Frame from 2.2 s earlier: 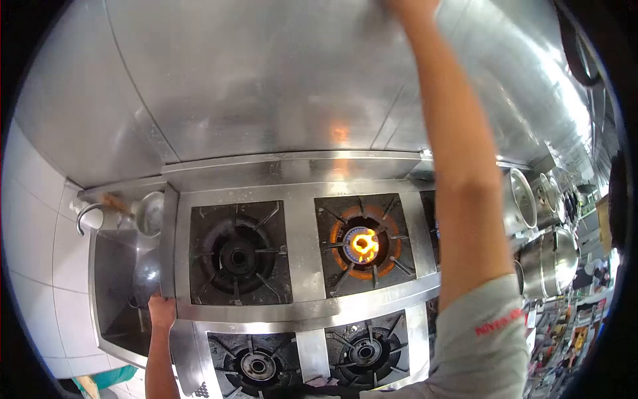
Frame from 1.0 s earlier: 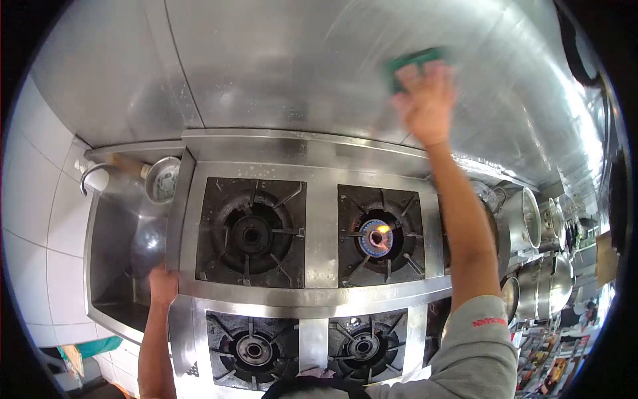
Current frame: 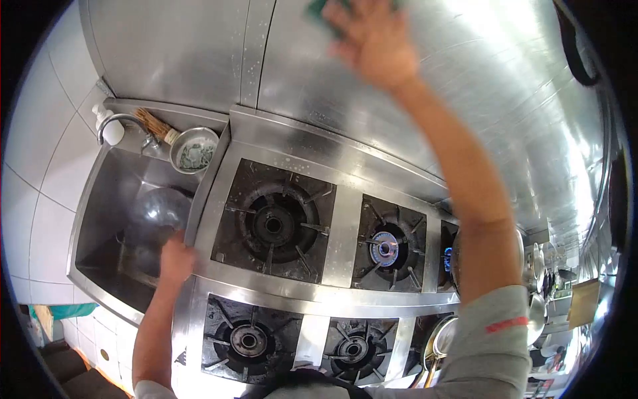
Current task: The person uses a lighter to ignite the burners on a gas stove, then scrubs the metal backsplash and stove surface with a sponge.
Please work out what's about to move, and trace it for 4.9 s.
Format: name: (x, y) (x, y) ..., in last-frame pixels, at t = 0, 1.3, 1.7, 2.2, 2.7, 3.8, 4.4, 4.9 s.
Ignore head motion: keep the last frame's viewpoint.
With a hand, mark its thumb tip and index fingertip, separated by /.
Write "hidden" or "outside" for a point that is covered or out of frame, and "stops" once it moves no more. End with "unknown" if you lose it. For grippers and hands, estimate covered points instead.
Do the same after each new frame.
green scouring pad: (329, 12) (270, 98) (370, 135) (346, 54) (267, 90) (376, 146) (377, 145) (436, 185)
left hand: (189, 248)/(188, 231) (187, 247)/(188, 229) (188, 247)/(189, 228) (190, 247)/(193, 228) (188, 246)/(191, 228) (191, 250)/(191, 231) (188, 245)/(186, 236) (177, 246)/(176, 242)
right hand: (340, 45)/(337, 14) (282, 134)/(270, 107) (378, 172)/(369, 144) (349, 80)/(348, 51) (275, 108)/(268, 98) (372, 155)/(375, 153) (372, 160)/(374, 160) (425, 182)/(432, 186)

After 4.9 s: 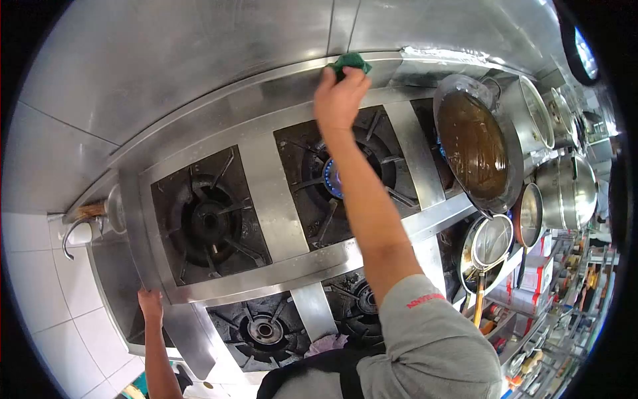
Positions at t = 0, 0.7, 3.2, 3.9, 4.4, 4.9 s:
green scouring pad: (349, 66) (340, 84) (226, 120) (173, 147) (146, 159) (372, 68)
left hand: (154, 290)/(154, 285) (158, 290)/(157, 285) (153, 290)/(145, 272) (152, 290)/(146, 273) (154, 291)/(148, 273) (157, 286)/(156, 281)
right hand: (329, 72)/(345, 70) (339, 66)/(351, 82) (224, 105)/(231, 104) (162, 113)/(173, 121) (138, 123)/(153, 127) (349, 58)/(356, 63)

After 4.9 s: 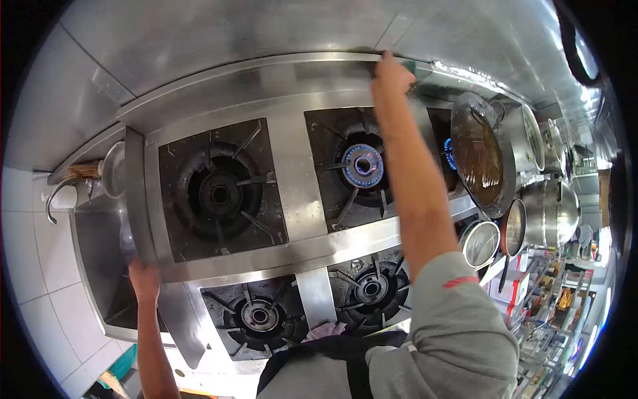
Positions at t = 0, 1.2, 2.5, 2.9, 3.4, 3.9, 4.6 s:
green scouring pad: (407, 73) (205, 113) (103, 62) hidden hidden hidden hidden
right hand: (388, 60)/(393, 65) (198, 125)/(200, 118) (64, 65)/(79, 63) unknown

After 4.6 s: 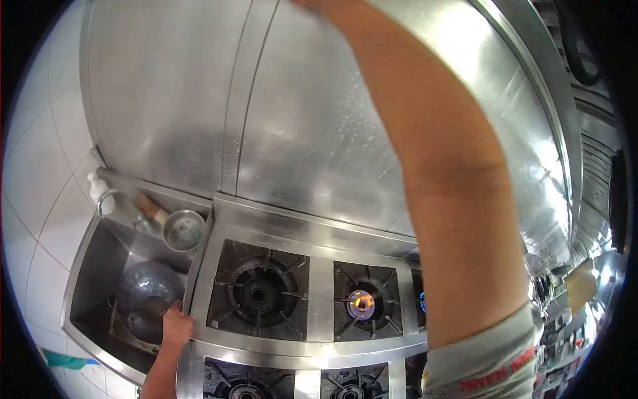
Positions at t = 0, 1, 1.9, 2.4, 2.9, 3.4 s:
green scouring pad: hidden (510, 143) (433, 220) (423, 207) (253, 187) (189, 238)
left hand: (186, 319)/(185, 310) (180, 316)/(177, 311) (182, 316)/(176, 313) (177, 319)/(171, 316) (187, 316)/(184, 308) (184, 317)/(182, 315)
right hand: outside (481, 128)/(502, 121) (420, 200)/(436, 217) (416, 221)/(421, 210) (265, 206)/(260, 193) (301, 354)/(299, 340)

